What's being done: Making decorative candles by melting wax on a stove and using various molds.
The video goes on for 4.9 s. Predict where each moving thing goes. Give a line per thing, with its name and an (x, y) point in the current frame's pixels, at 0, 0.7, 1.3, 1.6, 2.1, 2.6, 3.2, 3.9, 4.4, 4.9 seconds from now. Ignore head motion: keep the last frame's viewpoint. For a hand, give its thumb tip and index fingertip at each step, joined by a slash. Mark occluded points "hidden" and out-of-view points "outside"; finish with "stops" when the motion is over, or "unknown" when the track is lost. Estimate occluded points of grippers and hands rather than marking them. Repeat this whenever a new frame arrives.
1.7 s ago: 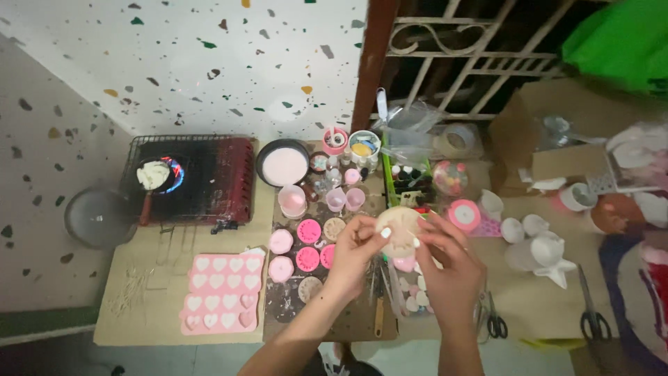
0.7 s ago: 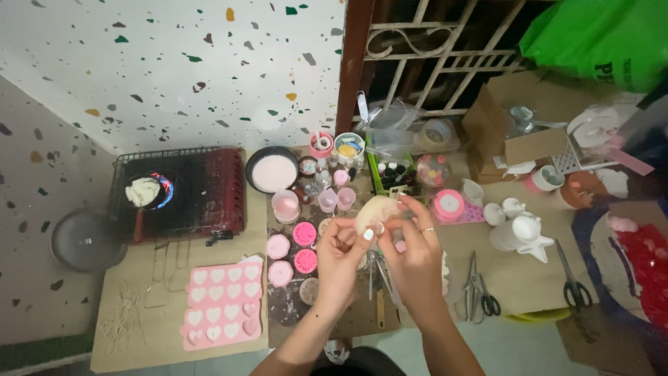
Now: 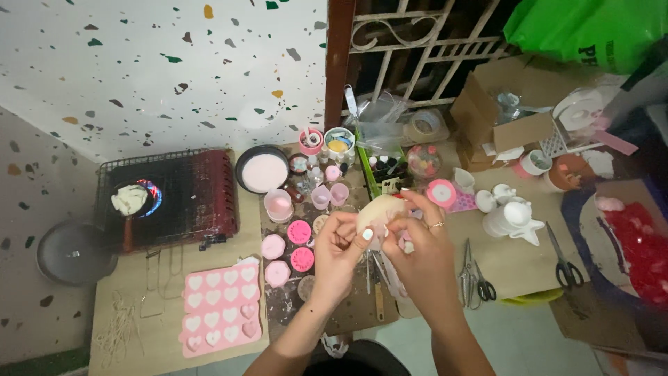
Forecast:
beige round silicone mold: (381, 219) (382, 220) (376, 219) (379, 222) (379, 223) (378, 223) (387, 224) (391, 225) (384, 218) (362, 217)
left hand: (368, 231)/(363, 222) (371, 234)/(365, 225) (362, 228)/(359, 221) (358, 223)/(360, 219) (360, 226)/(358, 219) (354, 225)/(358, 218) (364, 230)/(365, 226) (379, 241)/(370, 234) (372, 231)/(365, 225) (338, 213)/(341, 210)
right hand: (386, 234)/(395, 230) (385, 235)/(396, 229) (384, 234)/(391, 220) (391, 238)/(397, 224) (400, 231)/(402, 222) (389, 234)/(386, 220) (388, 241)/(418, 231) (390, 242)/(413, 235) (388, 232)/(410, 222) (374, 222)/(376, 216)

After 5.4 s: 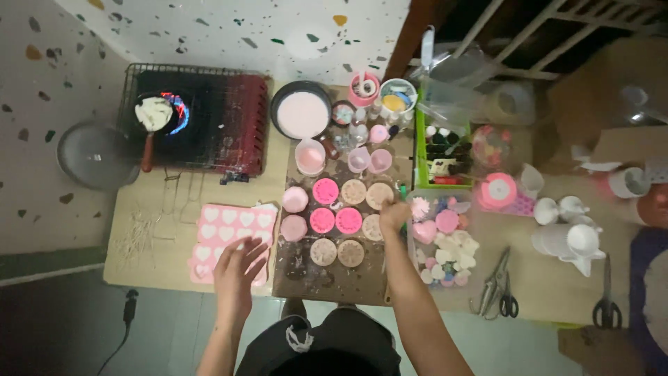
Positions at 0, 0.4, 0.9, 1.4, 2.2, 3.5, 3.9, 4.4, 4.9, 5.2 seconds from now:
bright pink round silicone mold: (323, 220) (323, 220) (323, 220) (323, 220) (323, 220) (346, 215) (349, 224) stops
left hand: (241, 246)/(250, 236) (226, 256)/(230, 245) (182, 238)/(200, 244) (208, 234)/(221, 238) (318, 219)/(316, 213) (329, 221)/(329, 203) (331, 235)/(333, 214) (338, 241)/(337, 221) (329, 232)/(331, 212) (327, 235)/(330, 216)
right hand: (385, 199)/(390, 204) (390, 195)/(394, 199) (309, 257)/(309, 250) (304, 255)/(307, 252) (297, 255)/(304, 243) (366, 240)/(367, 229) (360, 248)/(364, 240) (363, 252)/(367, 243) (369, 261)/(370, 256) (392, 252)/(394, 249)

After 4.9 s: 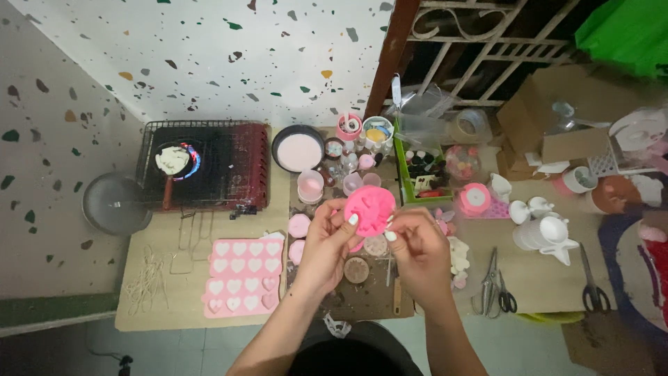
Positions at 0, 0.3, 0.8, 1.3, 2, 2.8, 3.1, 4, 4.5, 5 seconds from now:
bright pink round silicone mold: (369, 211) (370, 213) (377, 217) (378, 218) (376, 219) (364, 218) (353, 216) (280, 191) (286, 196) (281, 196)
left hand: (353, 219)/(351, 206) (351, 221)/(351, 208) (358, 225)/(357, 211) (362, 229)/(360, 213) (363, 228)/(359, 214) (361, 223)/(345, 201) (349, 220)/(336, 202) (283, 195)/(268, 184) (289, 198)/(274, 189) (283, 199)/(267, 190)
right hand: (388, 235)/(389, 229) (405, 226)/(406, 222) (396, 231)/(399, 223) (393, 230)/(395, 220) (391, 231)/(391, 223) (415, 227)/(417, 213) (397, 281)/(401, 279) (392, 285)/(402, 274) (402, 270)/(411, 274) (400, 267)/(406, 271)

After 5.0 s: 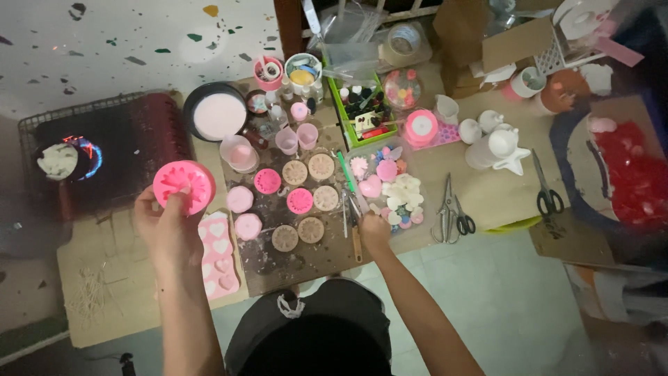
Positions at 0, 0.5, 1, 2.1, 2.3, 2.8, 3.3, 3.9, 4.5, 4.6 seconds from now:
bright pink round silicone mold: (184, 187) (164, 195) (129, 192) (122, 235) (150, 232) (153, 190) (151, 184) (131, 192) (149, 183) (170, 179)
long wooden skewer: hidden hidden hidden hidden hidden hidden hidden (239, 232) (233, 289) (249, 285)
left hand: (181, 191)/(160, 185) (163, 198)/(139, 194) (126, 200)/(107, 193) (119, 237)/(94, 230) (145, 238)/(121, 228) (149, 196)/(125, 182) (144, 189)/(123, 178) (124, 197)/(104, 188) (143, 188)/(116, 174) (162, 187)/(140, 167)
right hand: (361, 218)/(368, 220) (368, 216)/(378, 218) (365, 220)/(372, 221) (241, 255)/(250, 257) (239, 254)/(253, 258) (248, 261)/(264, 265) (257, 269)/(262, 264) (229, 258)/(235, 265) (241, 316)/(237, 310) (259, 324)/(252, 313)

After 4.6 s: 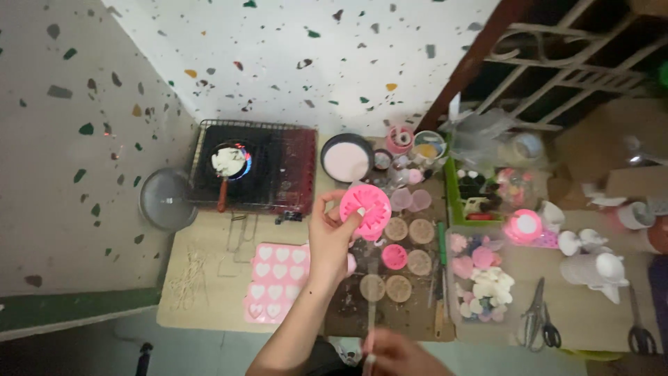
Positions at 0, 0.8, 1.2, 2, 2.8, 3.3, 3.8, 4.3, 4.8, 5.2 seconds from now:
bright pink round silicone mold: (365, 210) (449, 249) (461, 255) (460, 254) (453, 246) (453, 237) (453, 239) (457, 243) (465, 248) (464, 245)
long wooden skewer: (371, 319) (542, 334) (538, 344) (514, 334) (513, 357) (521, 302) (535, 295) (492, 236) (485, 214) (486, 215)
left hand: (359, 214)/(344, 194) (443, 255)/(431, 220) (455, 260)/(444, 224) (454, 259)/(446, 227) (445, 254)/(427, 218) (437, 243)/(436, 222) (441, 245)/(437, 224) (448, 249)/(440, 229) (459, 255)/(451, 232) (457, 251)/(450, 231)
right hand: (375, 359)/(369, 346) (479, 287)/(505, 292) (487, 293)/(512, 302) (483, 294)/(505, 303) (471, 279)/(483, 285) (484, 277)/(500, 282) (482, 262)/(495, 263) (496, 268)/(494, 253) (473, 257)/(477, 251) (471, 254)/(476, 250)

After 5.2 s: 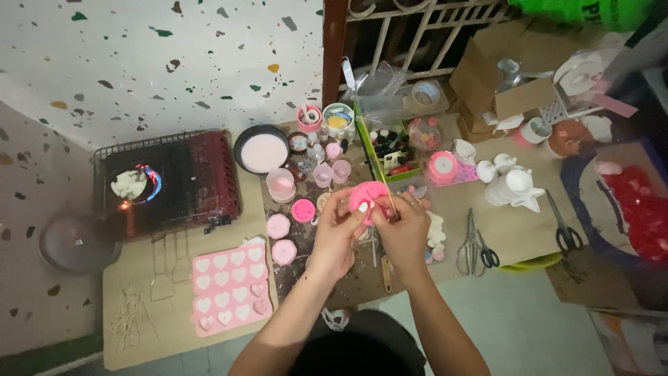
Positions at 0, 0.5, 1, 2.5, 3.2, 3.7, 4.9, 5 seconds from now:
bright pink round silicone mold: (369, 201) (328, 229) (305, 235) stops
beige round silicone mold: (357, 230) (357, 230) (357, 230) (357, 230) (357, 230) (357, 230) (353, 221) (358, 216)
long wooden skewer: (380, 167) (338, 201) hidden (365, 259) stops
thin candle wick: hidden hidden hidden hidden (339, 273) (372, 267) (385, 238) (379, 223)
left hand: (362, 208)/(356, 191) (321, 227)/(319, 219) (266, 267)/(262, 257) (293, 282)/(294, 272) (333, 273)/(333, 265) (323, 235)/(319, 223) (348, 222)/(343, 214) (351, 219)/(346, 211)
right hand: (374, 207)/(378, 202) (343, 231)/(344, 228) (314, 240)/(323, 247) (372, 273)/(378, 270) (344, 276)/(338, 270) (370, 266)/(369, 260) (385, 242)/(384, 239) (382, 227)/(380, 222)

